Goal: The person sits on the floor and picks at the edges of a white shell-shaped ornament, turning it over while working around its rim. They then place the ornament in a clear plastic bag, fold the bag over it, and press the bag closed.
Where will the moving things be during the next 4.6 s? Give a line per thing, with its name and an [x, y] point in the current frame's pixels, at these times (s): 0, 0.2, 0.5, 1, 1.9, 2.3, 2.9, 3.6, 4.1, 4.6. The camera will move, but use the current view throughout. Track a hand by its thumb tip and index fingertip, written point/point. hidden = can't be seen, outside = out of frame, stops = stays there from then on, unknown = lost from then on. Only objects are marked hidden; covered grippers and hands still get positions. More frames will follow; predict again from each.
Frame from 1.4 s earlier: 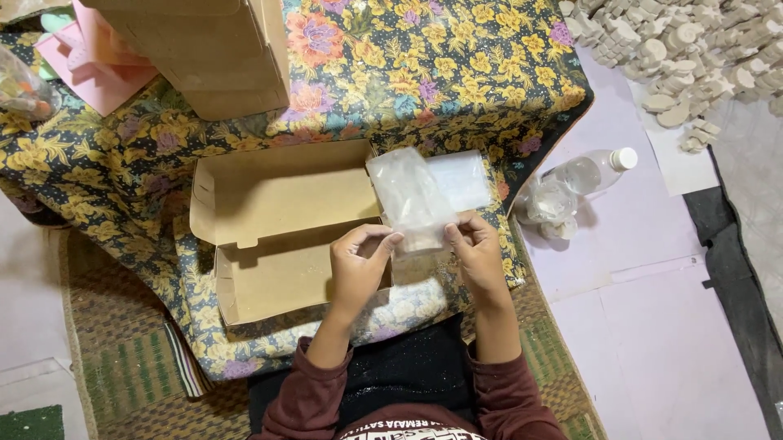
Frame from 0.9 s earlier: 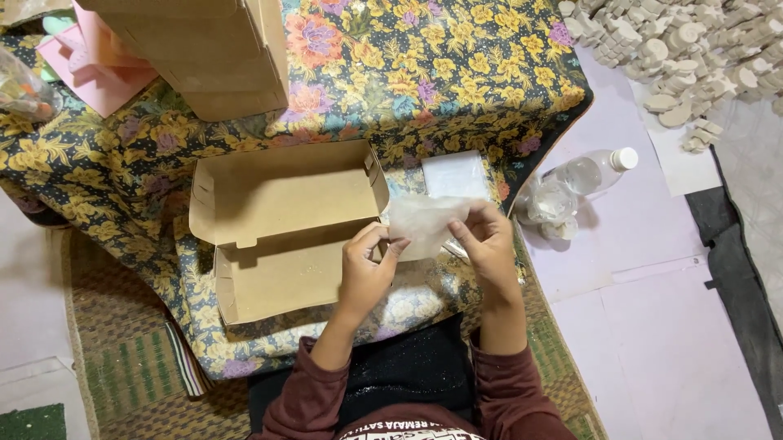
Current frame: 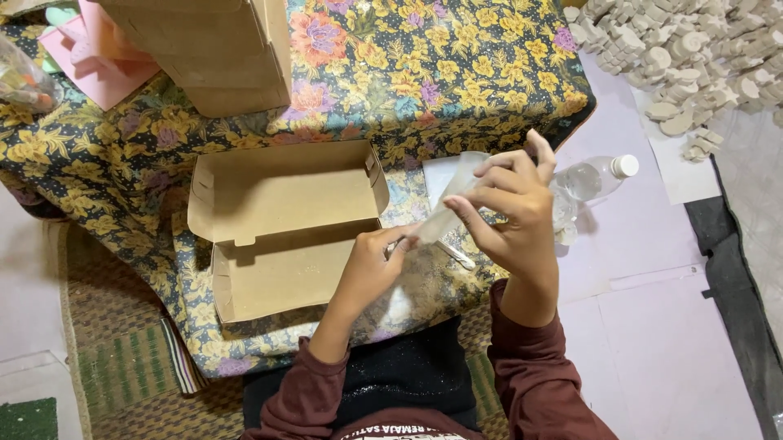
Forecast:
clear plastic bag with white shell ornament: [448, 205] [432, 196] [418, 191] [439, 215] [420, 211] [418, 223] [421, 237] [419, 229] [415, 236] [418, 239]
left hand: [414, 244]/[425, 241] [405, 230]/[410, 238] [399, 222]/[403, 237] [405, 226]/[406, 227] [399, 225]/[377, 197] [396, 236]/[400, 234] [409, 240]/[406, 239] [404, 241]/[388, 203] [398, 254]/[392, 196] [407, 251]/[386, 191]
right hand: [443, 196]/[458, 210] [447, 218]/[505, 130] [423, 242]/[425, 233] [439, 234]/[446, 221] [451, 217]/[471, 203] [438, 242]/[440, 224] [441, 234]/[444, 217] [432, 239]/[465, 183] [427, 242]/[448, 193] [422, 240]/[445, 190]

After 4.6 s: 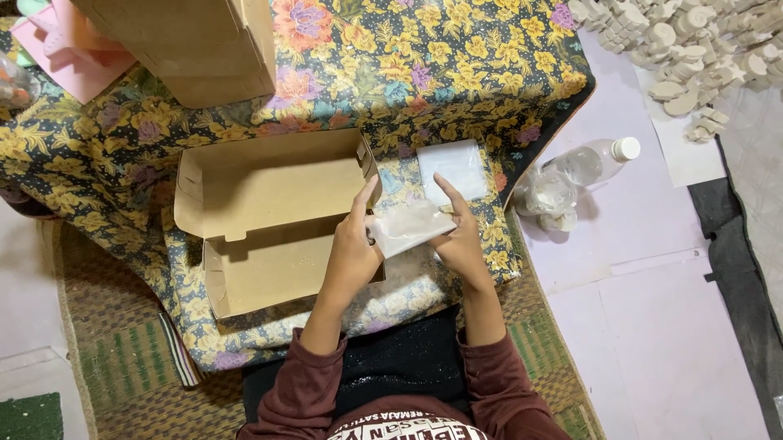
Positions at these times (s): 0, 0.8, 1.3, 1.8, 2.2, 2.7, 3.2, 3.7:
clear plastic bag with white shell ornament: [411, 229] [410, 215] [411, 213] [407, 212] [409, 229] [407, 230] [409, 237] [409, 237]
left hand: [400, 241]/[377, 179] [403, 239]/[393, 227] [388, 224]/[381, 239] [391, 226]/[370, 200] [390, 235]/[388, 223] [376, 214]/[384, 223] [389, 222]/[384, 194] [388, 228]/[394, 204]
right hand: [416, 229]/[439, 177] [413, 227]/[450, 167] [420, 227]/[462, 171] [435, 218]/[472, 175] [425, 231]/[433, 226] [435, 216]/[437, 209] [430, 244]/[429, 231] [414, 253]/[411, 233]

